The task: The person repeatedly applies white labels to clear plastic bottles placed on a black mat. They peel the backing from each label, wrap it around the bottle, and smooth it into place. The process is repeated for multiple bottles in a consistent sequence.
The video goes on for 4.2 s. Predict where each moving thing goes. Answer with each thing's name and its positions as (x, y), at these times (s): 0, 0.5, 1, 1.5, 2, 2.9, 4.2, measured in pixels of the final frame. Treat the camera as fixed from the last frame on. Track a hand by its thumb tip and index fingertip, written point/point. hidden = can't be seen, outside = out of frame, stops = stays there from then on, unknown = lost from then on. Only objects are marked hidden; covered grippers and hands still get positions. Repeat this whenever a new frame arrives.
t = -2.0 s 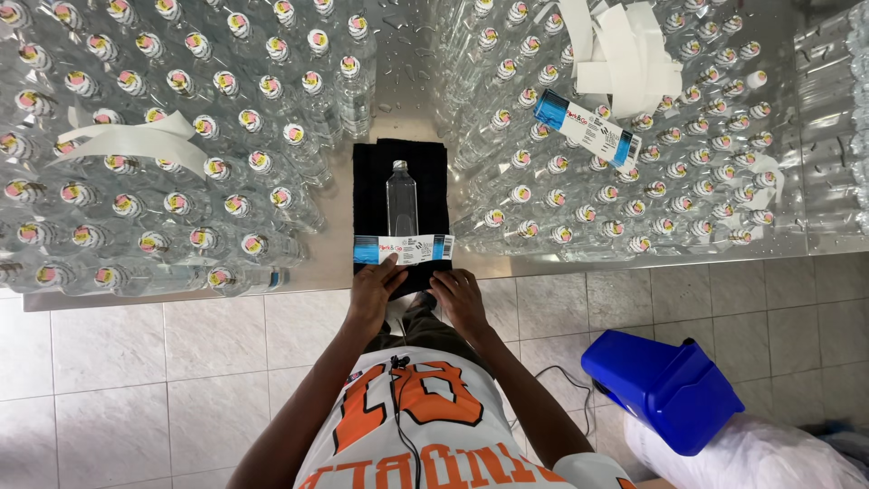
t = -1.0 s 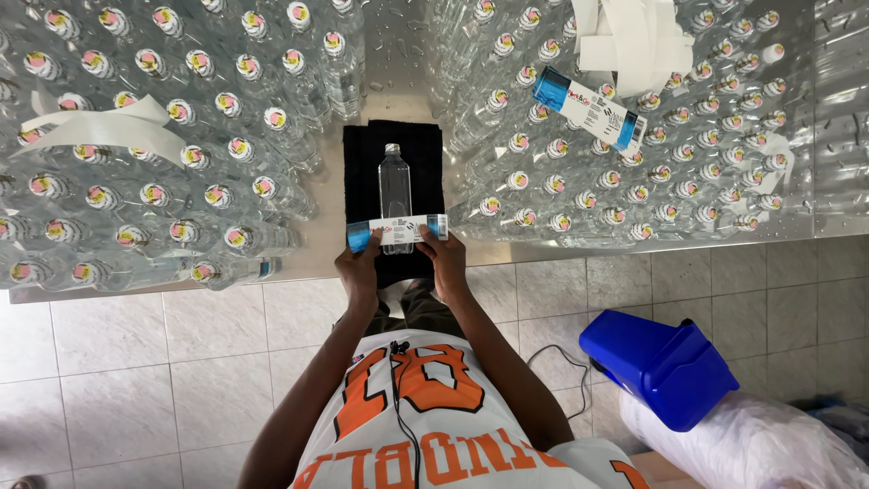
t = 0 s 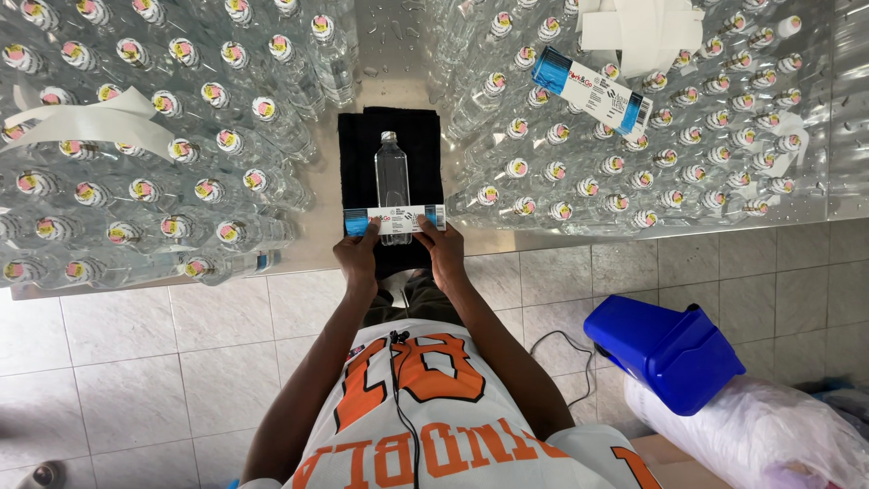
clear plastic bottle: (392, 189) (392, 189) (390, 189) (384, 185) (378, 189) (411, 212) (325, 121)
white and blue bottle label: (395, 219) (394, 220) (389, 222) (377, 213) (361, 210) (385, 222) hidden
left hand: (380, 217)/(383, 237) (379, 220)/(383, 239) (379, 214)/(381, 232) (366, 219)/(368, 229) (360, 212)/(358, 221) (387, 238)/(363, 207) (421, 225)/(410, 192)
right hand: (421, 217)/(419, 216) (413, 217)/(416, 219) (415, 220)/(436, 206) (377, 220)/(409, 199) (358, 202)/(382, 193) (378, 238)/(386, 196) (339, 141)/(361, 105)

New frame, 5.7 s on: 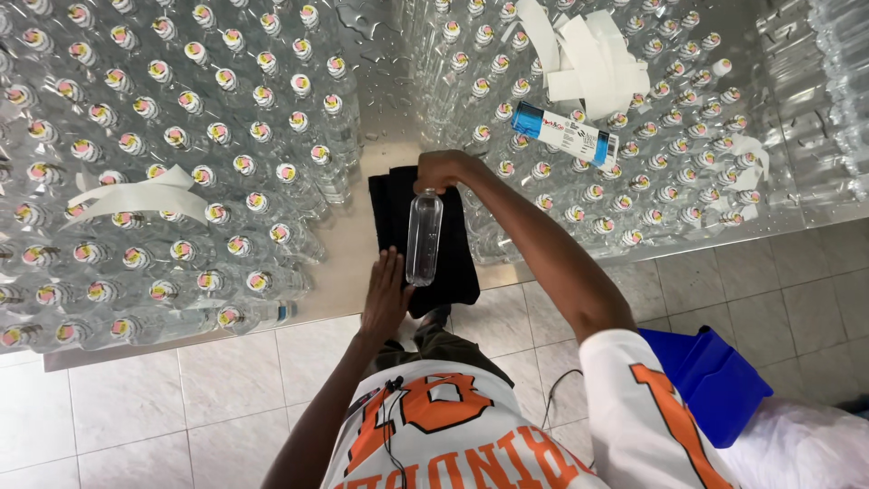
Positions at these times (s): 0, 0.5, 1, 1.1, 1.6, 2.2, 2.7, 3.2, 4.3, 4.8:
clear plastic bottle: (424, 235) (425, 237) (439, 227) stops
white and blue bottle label: hidden hidden hidden hidden (562, 145) (517, 199) (515, 217) (543, 227) (506, 246) (469, 247)
white and blue bottle label: hidden hidden hidden hidden hidden (542, 197) (565, 134) (572, 138) stops
left hand: (415, 284)/(403, 254) (407, 287)/(410, 256) (404, 218)/(415, 217) (406, 215)/(420, 236) (464, 210)/(463, 196) (494, 178)/(492, 167) (465, 199)/(466, 189) (496, 221)/(496, 210) (502, 235)/(497, 222) (429, 233)/(426, 229)
right hand: (417, 193)/(435, 194) (408, 203)/(418, 196) (565, 155)/(566, 130) (566, 155)/(563, 139) (580, 162)/(583, 154) (553, 210)/(557, 201) (572, 147)/(574, 134) (507, 233)/(529, 190) (517, 233)/(508, 221) (493, 229)/(491, 221)

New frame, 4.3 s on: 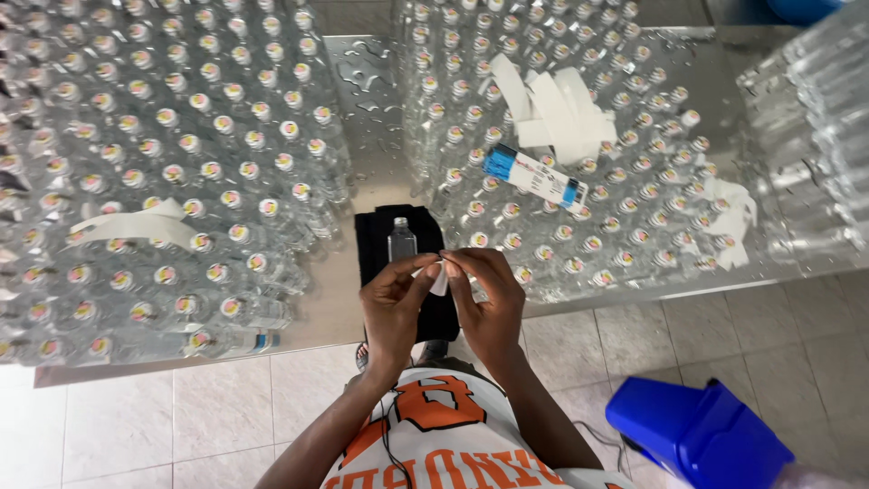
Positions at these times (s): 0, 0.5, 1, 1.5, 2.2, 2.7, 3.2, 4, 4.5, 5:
white and blue bottle label: (443, 276) (414, 276) (402, 281) (400, 290) (426, 274) (494, 246) (558, 226) (738, 267) (601, 214) (414, 228)
white label backing paper: hidden hidden hidden hidden (412, 282) (466, 252) (523, 227) (517, 71) (543, 103) (543, 103)
left hand: (441, 265)/(437, 253) (374, 262)/(373, 258) (406, 273)/(390, 246) (405, 280)/(383, 248) (428, 292)/(415, 261) (443, 234)/(460, 234) (545, 248)/(531, 208) (541, 48)/(523, 51) (574, 252)/(574, 216) (395, 235)/(388, 225)
right hand: (451, 263)/(442, 252) (439, 260)/(437, 252) (434, 270)/(428, 257) (435, 274)/(430, 269) (432, 282)/(428, 280) (505, 262)/(495, 260) (573, 247)/(568, 245) (766, 297)/(756, 288) (639, 234)/(627, 229) (468, 264)/(443, 263)

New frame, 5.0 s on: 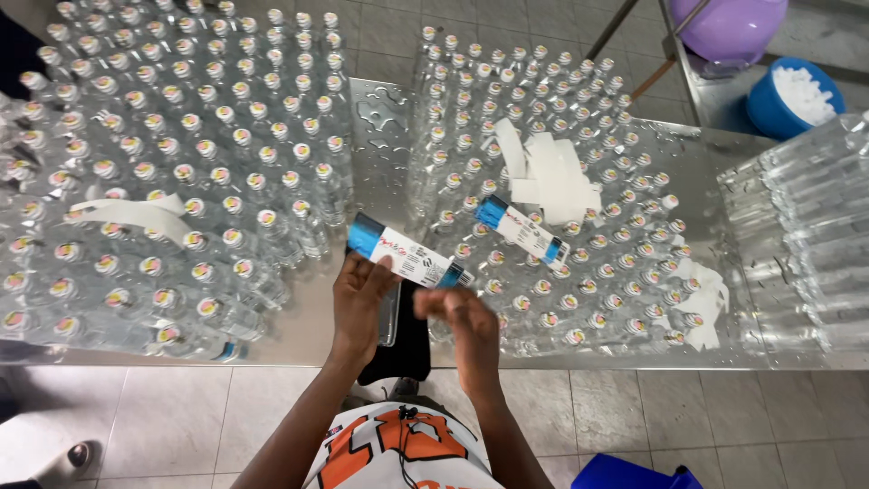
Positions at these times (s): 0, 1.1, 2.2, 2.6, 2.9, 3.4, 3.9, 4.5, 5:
white and blue bottle label: (406, 255) (381, 316) stops
left hand: (387, 259)/(382, 249) (367, 311)/(362, 318) (370, 313)/(362, 320) (370, 314)/(362, 321) (370, 314)/(363, 321) (373, 315)/(365, 323) (360, 321)/(362, 323) (342, 316)/(354, 317) (372, 320)/(366, 321)
right hand: (451, 296)/(428, 293) (407, 318)/(405, 325) (407, 320)/(406, 326) (406, 322)/(404, 327) (403, 321)/(404, 329) stops

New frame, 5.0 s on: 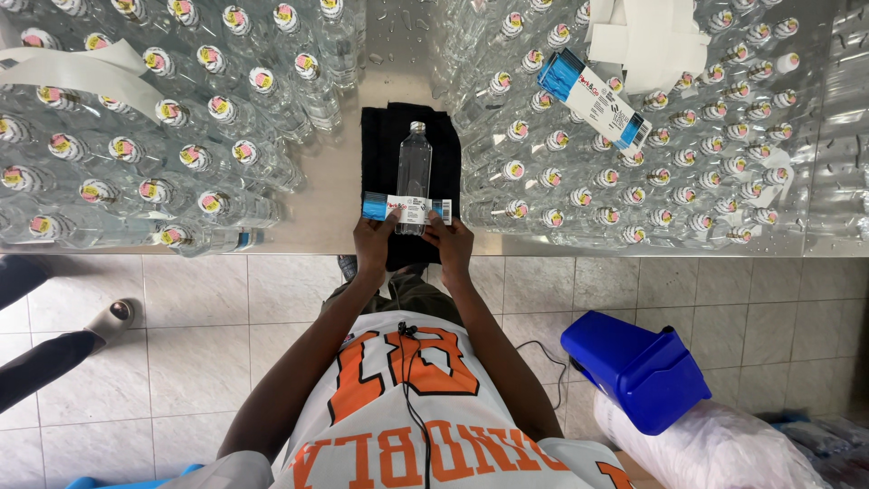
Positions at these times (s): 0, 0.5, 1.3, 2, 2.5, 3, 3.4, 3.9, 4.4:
clear plastic bottle: (414, 178) (411, 178) (407, 175) (417, 168) (441, 222) (459, 244) (410, 213) (299, 145) (298, 139)
white and blue bottle label: (407, 209) (405, 207) (394, 201) (389, 201) (402, 223) (409, 241) (375, 224) hidden hidden
left hand: (401, 209)/(393, 209) (397, 206)/(388, 213) (389, 193)/(383, 202) (378, 227)/(341, 197) (411, 239)/(383, 204) (420, 251)/(400, 223) (393, 250)/(344, 215) (325, 266)/(294, 237) (332, 228)/(335, 204)
right hand: (430, 211)/(431, 218) (429, 212)/(429, 215) (415, 196)/(417, 188) (397, 199)/(401, 168) (399, 256)/(407, 199) (412, 276)/(422, 211) (385, 246)/(395, 187) (294, 167)/(309, 123) (339, 176)/(352, 140)

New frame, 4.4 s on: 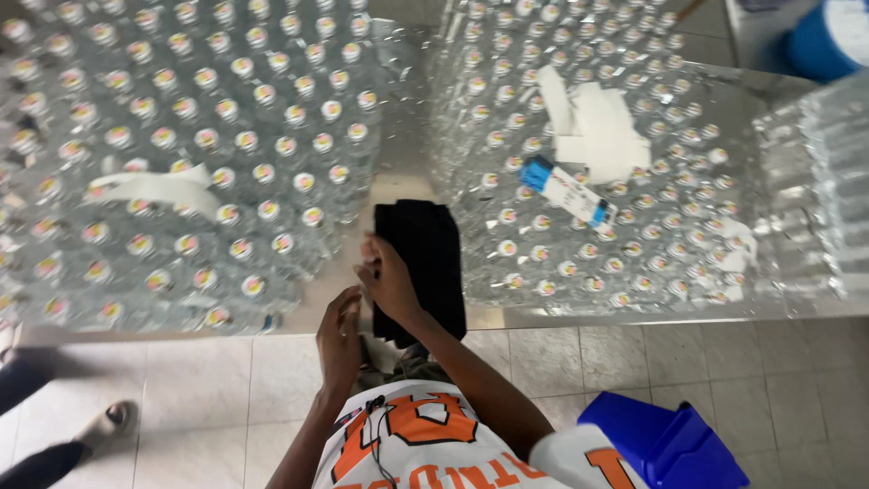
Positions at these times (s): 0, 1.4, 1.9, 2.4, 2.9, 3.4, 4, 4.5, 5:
white and blue bottle label: (568, 193) (570, 192) (556, 247) (475, 292) (483, 289) (469, 338) (395, 315) (394, 323) (396, 323)
clear plastic bottle: hidden (452, 159) (415, 238) (425, 275) (429, 274) (428, 272) stops
left hand: (351, 307)/(354, 286) (467, 153)/(456, 121) (427, 209)/(406, 200) (441, 248)/(418, 235) (420, 245)/(412, 231) (397, 301)/(394, 280) (387, 298)/(384, 292) (391, 305)/(392, 300) (392, 306)/(389, 299)
right hand: (357, 263)/(368, 232) (588, 199)/(587, 190) (570, 264)/(572, 255) (488, 296)/(485, 287) (498, 294)/(495, 284) (475, 330)/(466, 327) (435, 281)/(450, 265) (414, 278)/(439, 247) (419, 268)/(437, 254)

